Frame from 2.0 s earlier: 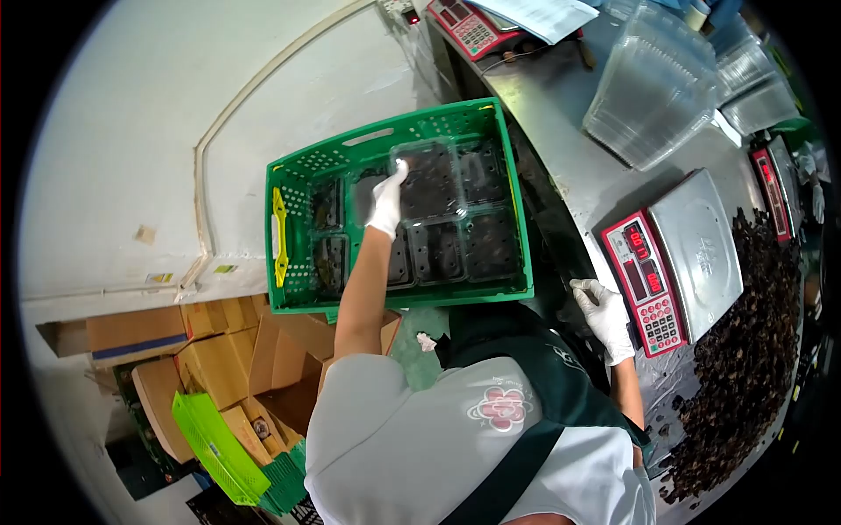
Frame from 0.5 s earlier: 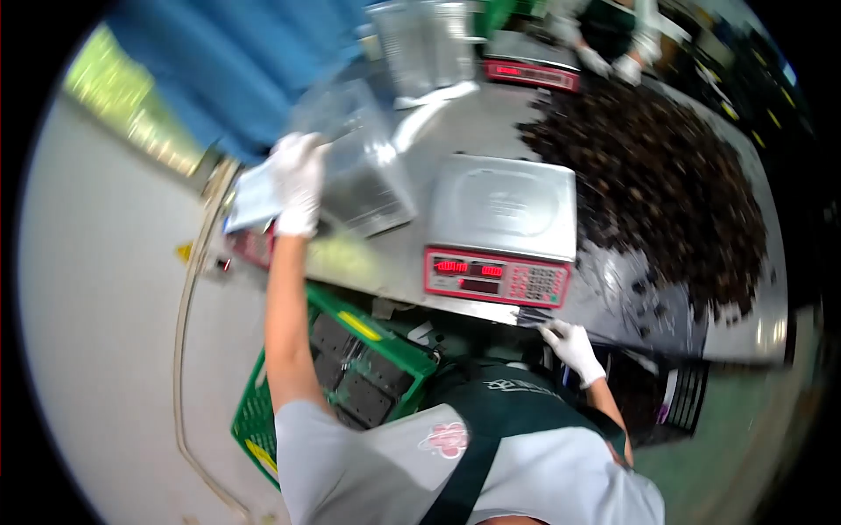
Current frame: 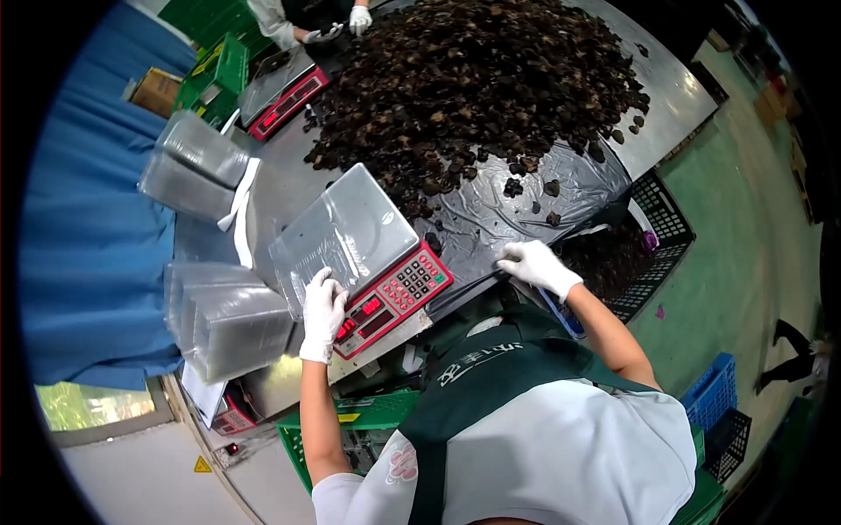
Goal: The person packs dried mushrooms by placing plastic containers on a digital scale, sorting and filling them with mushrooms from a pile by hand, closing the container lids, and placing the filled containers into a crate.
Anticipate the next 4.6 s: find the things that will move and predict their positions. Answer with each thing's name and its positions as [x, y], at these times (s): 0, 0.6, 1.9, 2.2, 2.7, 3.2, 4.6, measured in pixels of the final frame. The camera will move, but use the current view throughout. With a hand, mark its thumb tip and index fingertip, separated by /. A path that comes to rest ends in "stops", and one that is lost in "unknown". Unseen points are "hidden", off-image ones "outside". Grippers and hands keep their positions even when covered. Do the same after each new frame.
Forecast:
clear plastic clamshell container: [319, 260] [320, 233] stops
left hand: [343, 295]/[336, 293] [473, 223]/[458, 201] [476, 137]/[443, 113] [495, 174]/[480, 150] [472, 236]/[474, 220] [492, 213]/[471, 182] [497, 248]/[480, 195]
right hand: [499, 265]/[500, 260] [545, 211]/[555, 169] [501, 121]/[501, 102] [502, 164]/[487, 146] [517, 202]/[499, 175] [491, 148]/[483, 116] [544, 210]/[532, 164]

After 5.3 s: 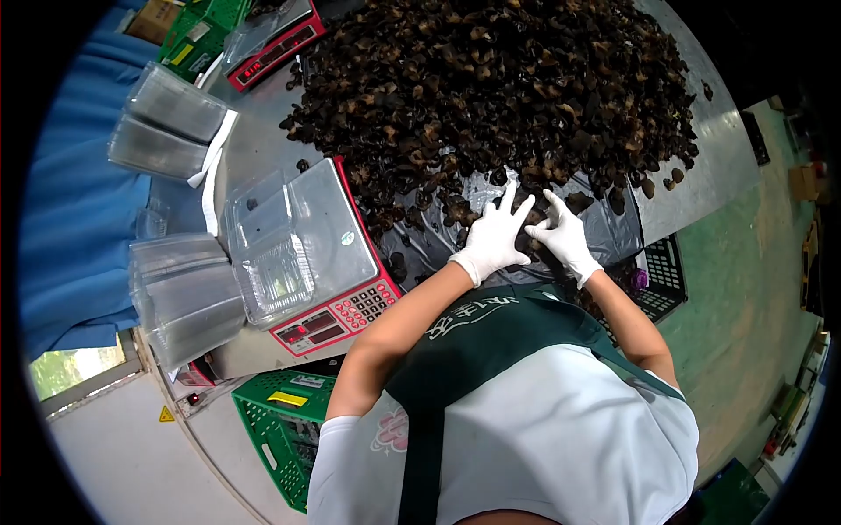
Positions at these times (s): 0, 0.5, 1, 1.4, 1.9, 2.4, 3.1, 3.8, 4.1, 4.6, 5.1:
handful of dried mushrooms: hidden [531, 229] [459, 212] [255, 253] [276, 271] [276, 271] [276, 271] [276, 271] [276, 271] [276, 271] hidden
handful of dried mushrooms: hidden hidden hidden hidden hidden hidden [466, 238] [474, 208] [447, 217] [415, 230] [265, 267]
left hand: [522, 261]/[529, 198] [521, 258]/[532, 227] [469, 220]/[464, 209] [273, 252]/[256, 248] [284, 263]/[266, 253] [476, 287]/[461, 221] [457, 248]/[455, 215] [481, 217]/[473, 191] [454, 219]/[451, 202] [426, 234]/[418, 204] [277, 272]/[252, 257]
right hand: [528, 227]/[546, 187] [537, 245]/[546, 218] [526, 237]/[545, 200] [515, 261]/[519, 208] [518, 183]/[540, 149] [532, 233]/[542, 193] [514, 238]/[516, 195] [499, 219]/[478, 175] [520, 208]/[509, 177] [489, 219]/[483, 195] [475, 229]/[466, 210]

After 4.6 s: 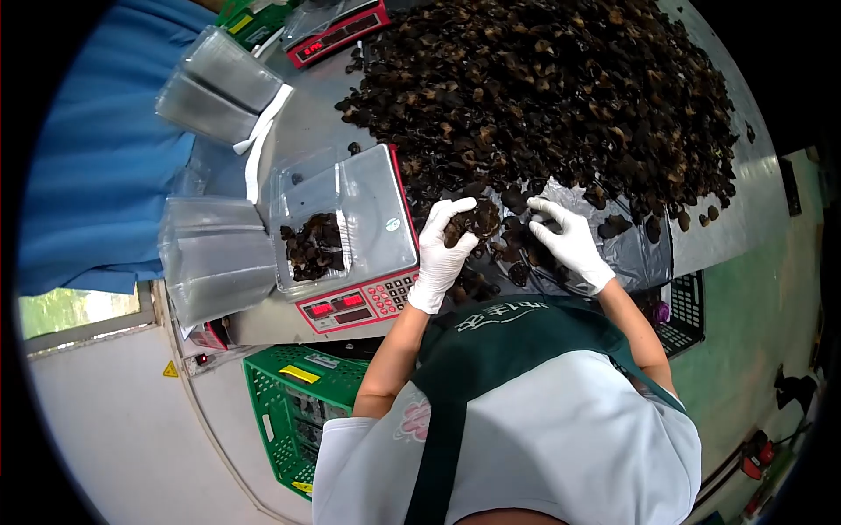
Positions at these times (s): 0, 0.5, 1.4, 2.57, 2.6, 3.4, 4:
clear plastic clamshell container: [310, 223] [310, 223] [310, 223] [349, 205] stops
handful of dried mushrooms: [463, 226] [307, 240] hidden hidden hidden hidden hidden
handful of dried mushrooms: hidden hidden [537, 227] [373, 197] [350, 207] hidden hidden
left hand: [472, 232]/[470, 201] [317, 246]/[294, 228] [246, 255]/[237, 250] [322, 254]/[305, 242] [324, 254]/[306, 242] [271, 273]/[263, 266] [282, 221]/[280, 214]
right hand: [533, 227]/[531, 203] [519, 235]/[512, 215] [540, 241]/[539, 215] [373, 203]/[359, 195] [356, 208]/[340, 201] [518, 216]/[510, 187] [532, 196]/[528, 186]

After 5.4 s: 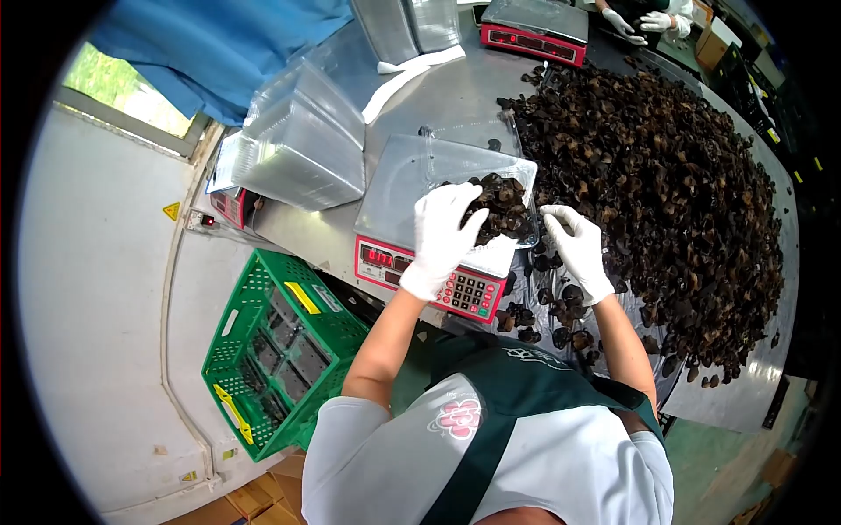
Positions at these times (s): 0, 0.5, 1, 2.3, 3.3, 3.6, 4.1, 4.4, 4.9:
clear plastic clamshell container: [484, 190] [484, 190] [484, 190] [484, 190] [482, 210] [485, 215] [454, 313] [401, 328] [302, 314]
left hand: [480, 212]/[477, 191] [480, 188]/[477, 169] [412, 167]/[410, 152] [416, 140]/[415, 130] [434, 241]/[434, 236] [435, 253]/[434, 242] [396, 284]/[383, 276] [340, 308]/[319, 304] [262, 330]/[278, 312]
right hand: [547, 220]/[546, 211] [552, 227]/[551, 214] [619, 313]/[620, 305] [551, 284]/[555, 275] [530, 237]/[532, 233] [532, 250]/[536, 243] [516, 282]/[507, 280] [449, 294]/[440, 295] [348, 354]/[346, 340]

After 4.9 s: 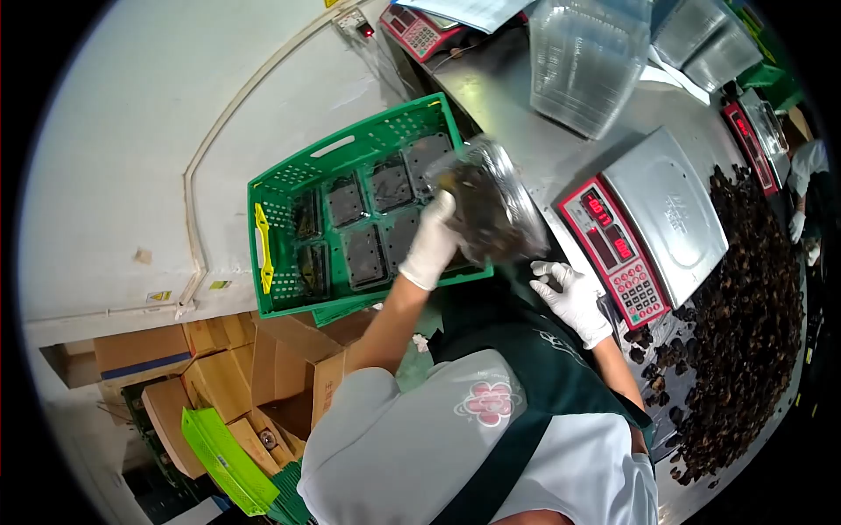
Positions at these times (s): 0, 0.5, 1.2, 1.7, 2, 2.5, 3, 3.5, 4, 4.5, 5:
clear plastic clamshell container: [484, 203] [412, 170] hidden hidden hidden hidden hidden hidden hidden hidden hidden
clear plastic clamshell container: hidden hidden [597, 12] outside [663, 185] stops
left hand: [444, 194]/[466, 184] [386, 157]/[367, 166] [576, 53]/[586, 34] [616, 37]/[615, 28] [662, 229]/[666, 216] [630, 364]/[659, 353] [681, 371]/[694, 362] [657, 389]/[675, 385] [660, 396]/[695, 383] [670, 377]/[686, 370] [678, 359]/[687, 350]
right hand: [533, 286]/[537, 269] [564, 285]/[568, 276] [630, 348]/[632, 346] [645, 398]/[644, 395] [649, 400]/[667, 402] [653, 365]/[674, 356] [717, 369]/[730, 372] [660, 398]/[673, 392] [694, 394]/[708, 399] [706, 383]/[713, 381] [707, 409]/[707, 407]

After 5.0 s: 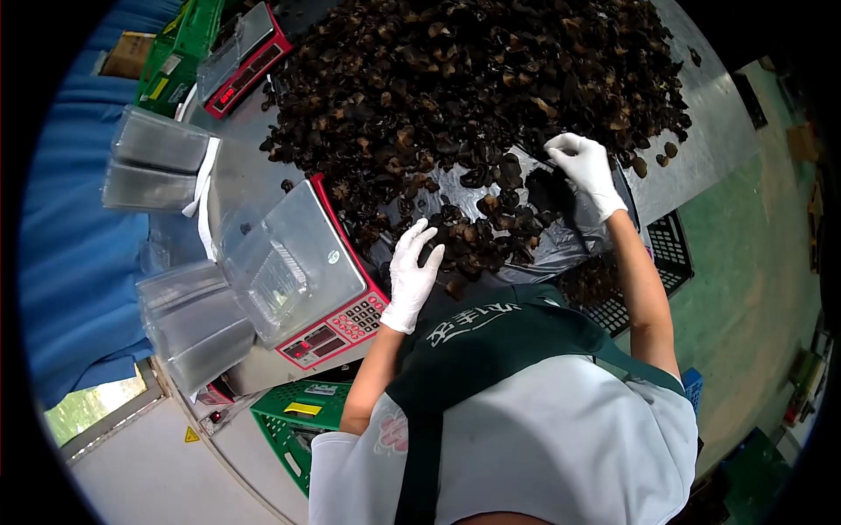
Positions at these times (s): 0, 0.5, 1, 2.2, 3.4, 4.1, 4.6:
handful of dried mushrooms: hidden hidden [489, 238] [489, 238] [470, 244] [268, 301] [262, 279]
left hand: [442, 250]/[434, 231] [427, 246]/[418, 226] [443, 231]/[435, 207] [475, 251]/[454, 201] [463, 253]/[469, 229] [276, 307]/[254, 285] [248, 293]/[230, 284]
right hand: [550, 149]/[549, 145] [485, 147]/[485, 136] [615, 208]/[623, 196] [566, 216]/[581, 174] [482, 259]/[474, 224] [284, 306]/[258, 281] [351, 227]/[337, 200]

